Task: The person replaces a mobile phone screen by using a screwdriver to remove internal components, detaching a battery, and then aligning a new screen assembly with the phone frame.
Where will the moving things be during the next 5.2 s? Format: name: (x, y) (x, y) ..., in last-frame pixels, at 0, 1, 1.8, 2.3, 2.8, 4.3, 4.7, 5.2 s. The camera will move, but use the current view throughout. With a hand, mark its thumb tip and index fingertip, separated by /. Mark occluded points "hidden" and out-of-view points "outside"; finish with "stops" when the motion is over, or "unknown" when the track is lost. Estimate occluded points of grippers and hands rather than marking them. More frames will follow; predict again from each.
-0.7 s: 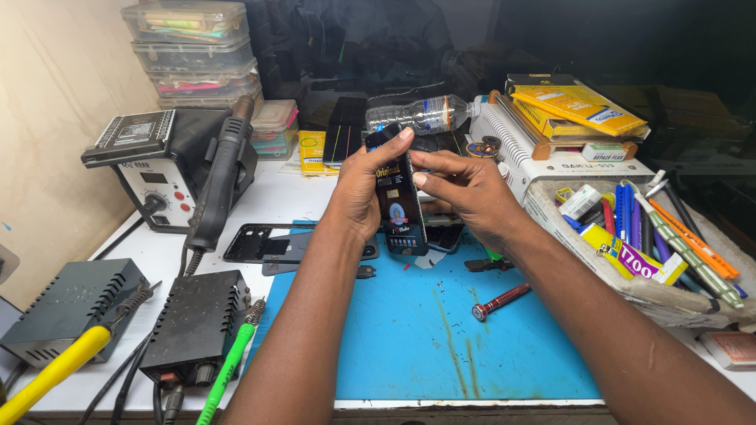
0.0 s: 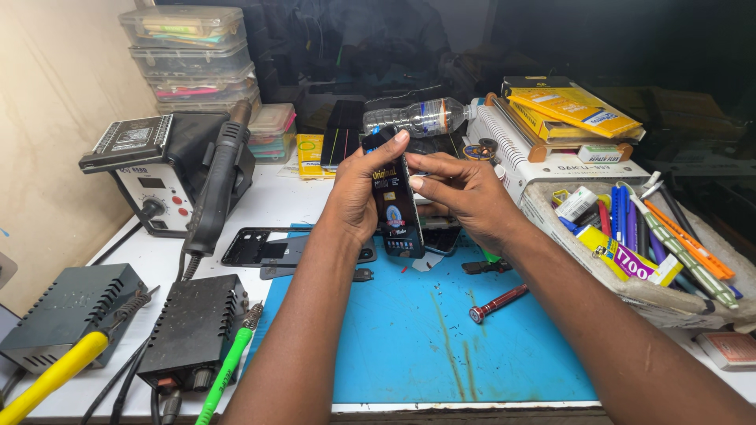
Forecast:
phone with new screen under printed film: (393, 195) (393, 196) (392, 197) (391, 197) (392, 197) (381, 181) (396, 155) (387, 163)
left hand: (401, 134)/(403, 144) (402, 136)/(403, 146) (403, 138)/(406, 145) (403, 138)/(406, 146) (403, 139)/(405, 145) (392, 125)/(380, 130) (318, 114)/(400, 130) (333, 115)/(419, 136)
right hand: (415, 183)/(401, 161) (416, 185)/(404, 163) (415, 185)/(403, 165) (416, 185)/(404, 164) (416, 185)/(404, 164) (393, 206)/(396, 208) (411, 181)/(399, 181) (403, 191)/(399, 193)

